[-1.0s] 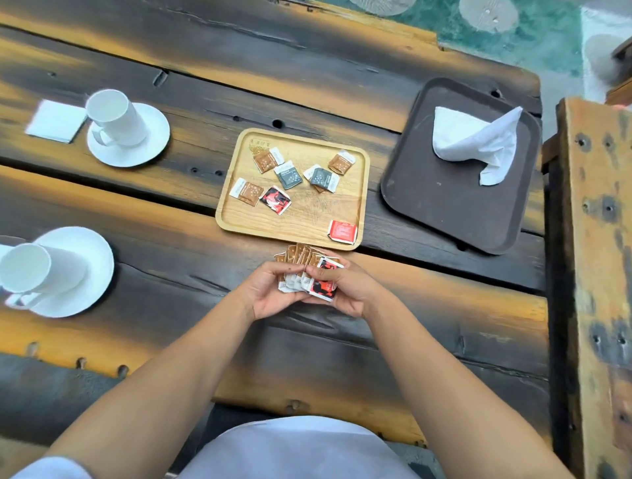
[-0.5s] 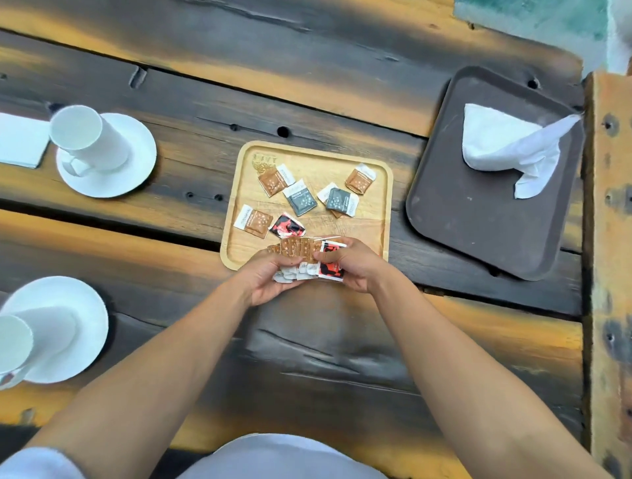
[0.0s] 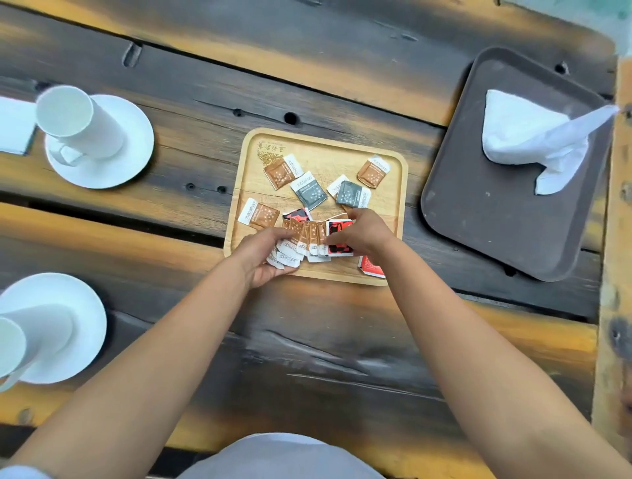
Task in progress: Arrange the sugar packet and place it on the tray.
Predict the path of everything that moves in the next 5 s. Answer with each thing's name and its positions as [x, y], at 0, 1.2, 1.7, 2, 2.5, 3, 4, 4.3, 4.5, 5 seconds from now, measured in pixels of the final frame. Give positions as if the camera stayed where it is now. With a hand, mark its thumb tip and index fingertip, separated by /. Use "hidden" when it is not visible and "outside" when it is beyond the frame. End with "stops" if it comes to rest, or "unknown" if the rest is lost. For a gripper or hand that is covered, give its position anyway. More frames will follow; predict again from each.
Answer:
bunch of sugar packets: [309, 240] [307, 242] [305, 244] [310, 245] [337, 250] [324, 251] [315, 251] [293, 251] [299, 247] [327, 256]
red packet: [371, 268] [371, 268] [371, 268] [371, 268] [380, 277] [374, 254] [378, 254] [380, 254] [380, 254] [371, 268]
red and black packet: [297, 216] [297, 216] [297, 216] [297, 216] [297, 216] [297, 216] [297, 216] [297, 213] [320, 211] [339, 227]
left hand: [296, 237]/[298, 239] [257, 244]/[259, 219] [256, 258]/[266, 220] [263, 249]/[273, 216] [329, 250]/[330, 220] [312, 247]/[299, 209] [282, 224]/[272, 203] [282, 224]/[280, 211] [282, 229]/[279, 215] [300, 240]/[292, 228]
right hand: [323, 241]/[338, 219] [347, 248]/[354, 213] [341, 259]/[339, 226] [339, 269]/[345, 232] [377, 281]/[378, 255] [367, 256]/[372, 231] [348, 240]/[353, 215] [302, 232]/[297, 222] [311, 234]/[318, 216] [386, 264]/[380, 255]

